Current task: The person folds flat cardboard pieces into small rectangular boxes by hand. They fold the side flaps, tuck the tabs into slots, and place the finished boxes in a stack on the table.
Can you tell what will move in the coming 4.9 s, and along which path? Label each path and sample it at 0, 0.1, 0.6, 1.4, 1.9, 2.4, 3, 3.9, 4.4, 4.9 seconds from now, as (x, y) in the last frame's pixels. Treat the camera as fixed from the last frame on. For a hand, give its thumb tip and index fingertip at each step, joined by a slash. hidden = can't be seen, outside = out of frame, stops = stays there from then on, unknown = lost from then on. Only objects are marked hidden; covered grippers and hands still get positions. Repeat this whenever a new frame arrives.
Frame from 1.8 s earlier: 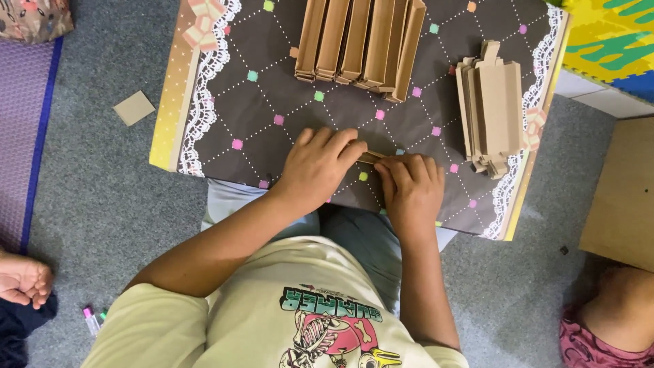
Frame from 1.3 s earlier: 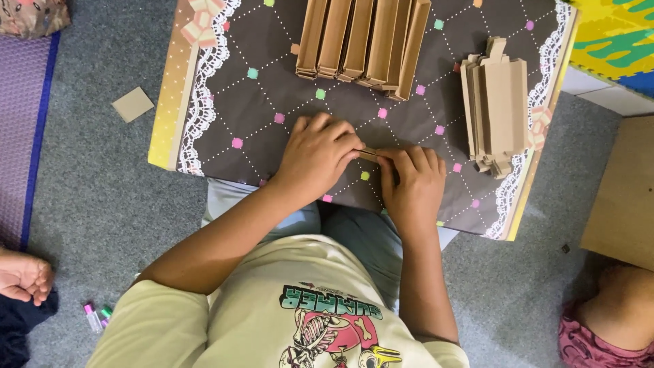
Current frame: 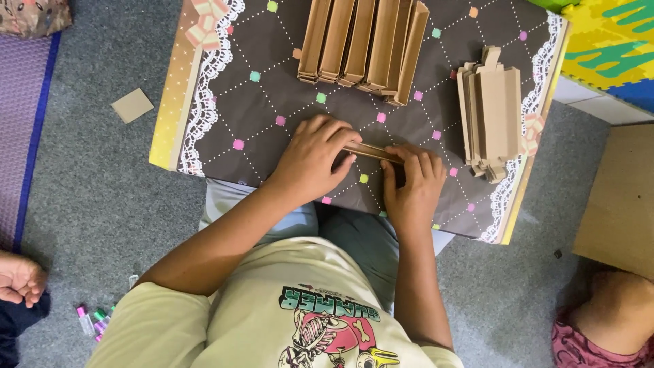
narrow brown cardboard box: (368, 151) (368, 150) (352, 148) (360, 171) (357, 174) (356, 178) (352, 181) (354, 186) (348, 181) (354, 190)
left hand: (351, 157)/(355, 142) (350, 150)/(356, 135) (354, 135)/(374, 113) (362, 172)/(385, 121) (360, 173)/(380, 139) (362, 169)/(378, 135) (367, 154)/(378, 135) (375, 161)/(383, 140) (365, 149)/(375, 125) (377, 163)/(385, 138)
right hand: (383, 161)/(392, 152) (385, 160)/(392, 153) (338, 191)/(359, 169) (390, 149)/(407, 136) (388, 150)/(391, 144) (389, 153)/(388, 147) (384, 158)/(389, 146) (384, 152)/(392, 150) (389, 163)/(403, 147) (386, 154)/(391, 150)

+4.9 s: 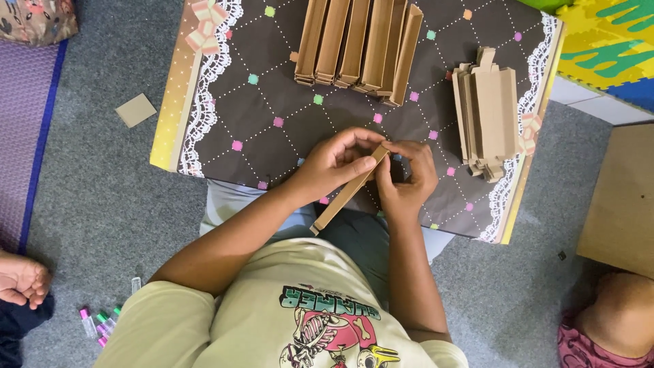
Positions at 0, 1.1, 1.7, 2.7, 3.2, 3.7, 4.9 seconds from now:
narrow brown cardboard box: (350, 188) (359, 147) (374, 180) (370, 183) (367, 185) (369, 185) (361, 185)
left hand: (373, 161)/(380, 136) (361, 145)/(370, 141) (380, 176)/(388, 179) (378, 169)/(393, 126) (376, 171)/(391, 134) (378, 173)/(395, 133) (370, 172)/(386, 142)
right hand: (381, 152)/(386, 148) (361, 159)/(380, 151) (399, 157)/(411, 155) (400, 149)/(395, 143) (399, 150)/(395, 145) (397, 150)/(395, 145) (392, 154)/(390, 149)

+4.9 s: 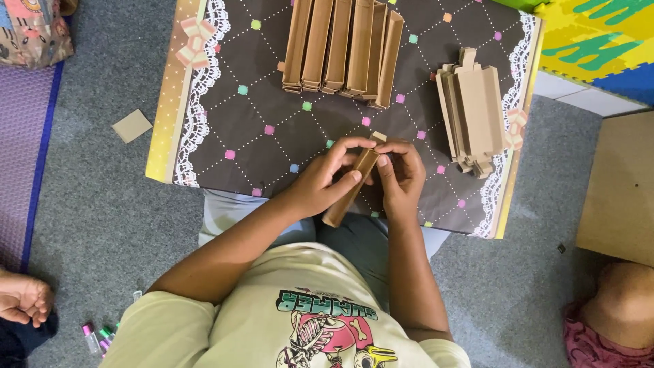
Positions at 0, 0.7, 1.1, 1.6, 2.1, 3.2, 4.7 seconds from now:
narrow brown cardboard box: (352, 186) (343, 185) (342, 186) (340, 182) (343, 186) (357, 143) (338, 135)
left hand: (359, 173)/(373, 142) (351, 171)/(360, 127) (354, 171)/(376, 134) (360, 156)/(376, 128) (362, 164)/(374, 133) (342, 155)/(350, 120) (295, 121)/(304, 109)
right hand: (380, 154)/(379, 150) (372, 158)/(370, 146) (365, 158)/(369, 150) (366, 152)/(370, 144) (368, 151)/(373, 149) (393, 151)/(396, 144) (364, 154)/(375, 141)

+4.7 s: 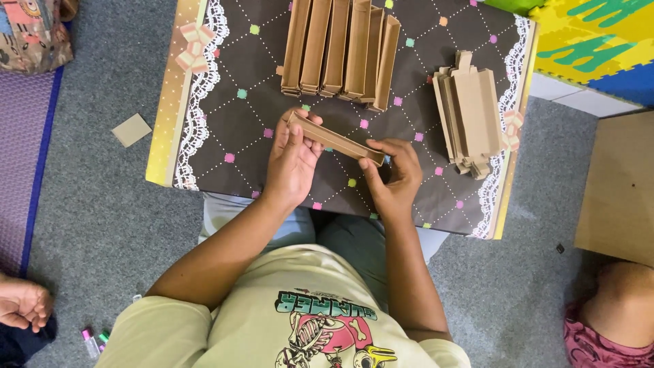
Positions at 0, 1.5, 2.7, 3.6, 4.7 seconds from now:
narrow brown cardboard box: (335, 139) (336, 145) (349, 125) (387, 164) (348, 145)
left hand: (293, 126)/(301, 113) (332, 141)/(338, 113) (349, 148)/(362, 140) (354, 175)/(372, 140) (303, 133)/(314, 123)
right hand: (361, 158)/(372, 145) (342, 161)/(347, 152) (338, 175)/(340, 174) (425, 152)/(429, 146) (381, 158)/(392, 152)

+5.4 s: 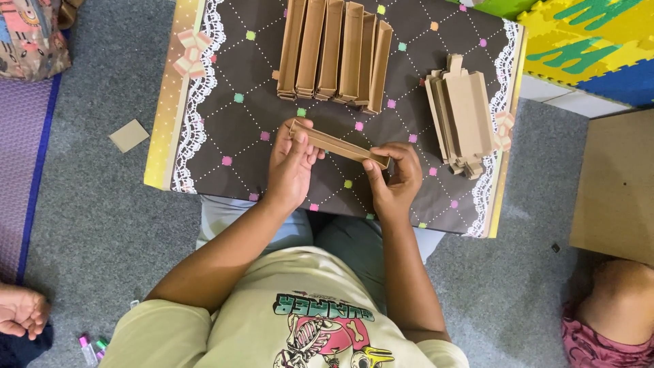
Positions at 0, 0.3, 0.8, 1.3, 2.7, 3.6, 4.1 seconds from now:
narrow brown cardboard box: (340, 145) (339, 145) (342, 150) (337, 150) (402, 91) (382, 72) (382, 72)
left hand: (300, 134)/(308, 123) (300, 135)/(307, 126) (312, 138)/(315, 128) (333, 151)/(335, 144) (306, 136)/(323, 120) stops
right hand: (365, 160)/(376, 153) (363, 159)/(374, 150) (361, 157)/(365, 154) (354, 160)/(360, 155) (385, 135)/(402, 143) (441, 120)/(456, 100) (459, 131)/(461, 124)

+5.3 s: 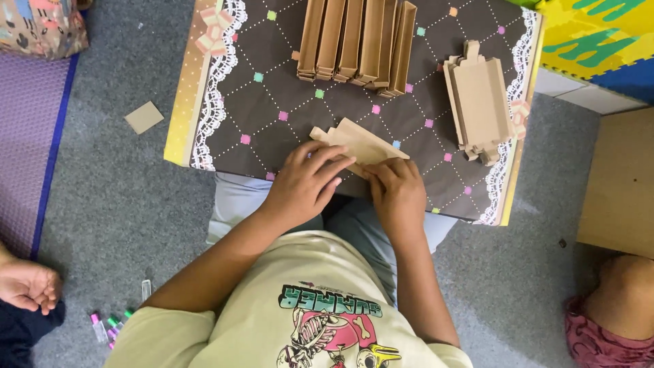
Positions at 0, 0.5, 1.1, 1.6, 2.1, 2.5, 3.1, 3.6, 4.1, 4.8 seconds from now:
flat tabbed cardboard box blank: (360, 153) (364, 152) (361, 164) (361, 166) (363, 149) (368, 128) (370, 127) (370, 137) stops
left hand: (339, 177)/(353, 159) (345, 184)/(352, 165) (346, 184)/(342, 184) (348, 184)/(344, 185) (346, 160)/(341, 157) (349, 139)/(348, 116) (347, 132)/(353, 99) (337, 133)/(356, 123) (335, 135)/(346, 137) (342, 135)/(346, 135)
right hand: (369, 173)/(372, 171) (353, 192)/(362, 168) (357, 193)/(364, 184) (360, 188)/(362, 187) (369, 169)/(376, 166) (375, 145)/(385, 139) (373, 151)/(376, 148) (373, 149)/(365, 144) (352, 166)/(367, 131) (356, 157)/(365, 133)

